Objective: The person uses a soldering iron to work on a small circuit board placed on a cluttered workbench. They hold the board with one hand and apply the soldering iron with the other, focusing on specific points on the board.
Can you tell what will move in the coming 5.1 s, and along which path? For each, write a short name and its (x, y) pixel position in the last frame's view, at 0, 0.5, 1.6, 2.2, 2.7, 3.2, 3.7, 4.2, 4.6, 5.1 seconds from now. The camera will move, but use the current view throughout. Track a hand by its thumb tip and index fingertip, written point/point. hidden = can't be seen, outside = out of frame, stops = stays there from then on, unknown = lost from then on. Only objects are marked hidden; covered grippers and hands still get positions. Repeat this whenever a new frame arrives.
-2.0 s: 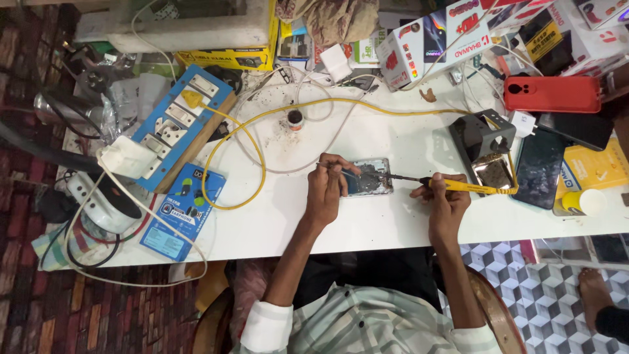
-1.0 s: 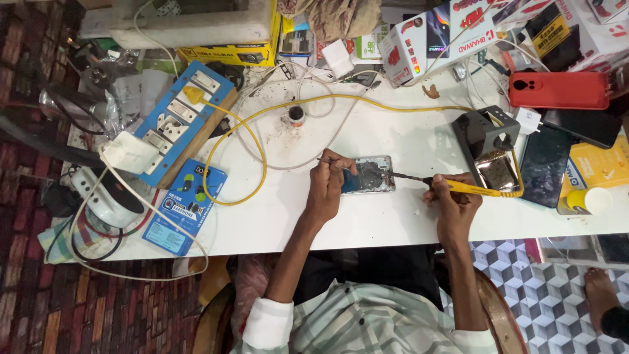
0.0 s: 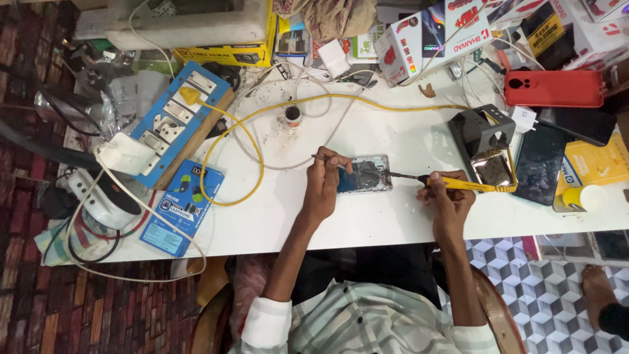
yellow soldering iron: (447, 182) (453, 185) (455, 183) (452, 183) (448, 183) (444, 186) (447, 185) (451, 186) (459, 186) (458, 190)
right hand: (435, 174)/(435, 180) (440, 176)/(443, 180) (446, 173)/(445, 182) (443, 174)/(443, 177) (438, 174)/(440, 177) (430, 179)/(435, 178) (434, 178)/(437, 179) (440, 178)/(443, 181) (453, 175)/(451, 181) (455, 178)/(448, 188)

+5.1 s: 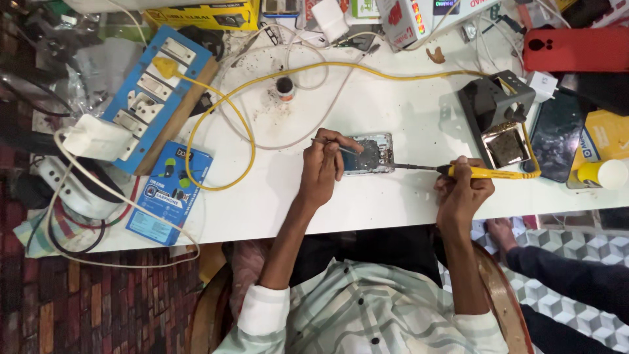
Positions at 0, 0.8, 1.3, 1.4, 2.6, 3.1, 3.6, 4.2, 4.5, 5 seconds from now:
right hand: (463, 158)/(455, 169) (461, 158)/(452, 165) (460, 159)/(450, 166) (460, 159)/(450, 166) (457, 156)/(446, 164) (454, 158)/(444, 166) (453, 157)/(442, 164) (457, 156)/(446, 165) (453, 156)/(443, 163) (457, 157)/(448, 165)

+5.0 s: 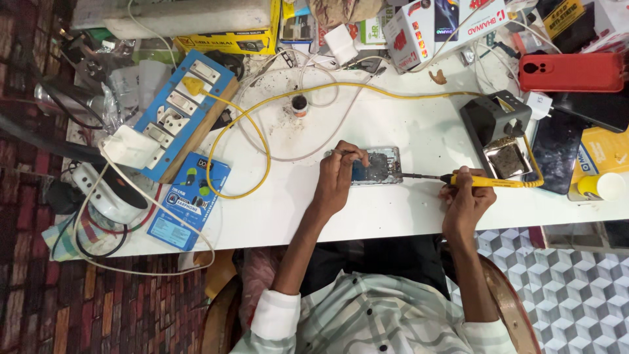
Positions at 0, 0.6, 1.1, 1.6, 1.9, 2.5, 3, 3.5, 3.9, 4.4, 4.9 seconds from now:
yellow soldering iron: (468, 180) (466, 180) (466, 181) (467, 180) (466, 179) (464, 178) (477, 177) (486, 171) (485, 168) (474, 171) (475, 169)
left hand: (353, 152)/(359, 160) (352, 151)/(359, 159) (351, 151)/(358, 159) (351, 150)/(358, 158) (350, 148)/(356, 156) (351, 148)/(358, 155) (351, 153)/(360, 159) (350, 148)/(357, 153) (351, 147)/(359, 151) (357, 147)/(363, 148) (362, 146)/(365, 150)
right hand: (465, 168)/(456, 177) (462, 168)/(452, 176) (461, 168)/(452, 176) (463, 166)/(454, 176) (463, 167)/(453, 176) (461, 165)/(451, 174) (482, 167)/(467, 170) (483, 156)/(476, 169) (484, 154)/(477, 164) (462, 161)/(458, 167) (467, 156)/(462, 166)

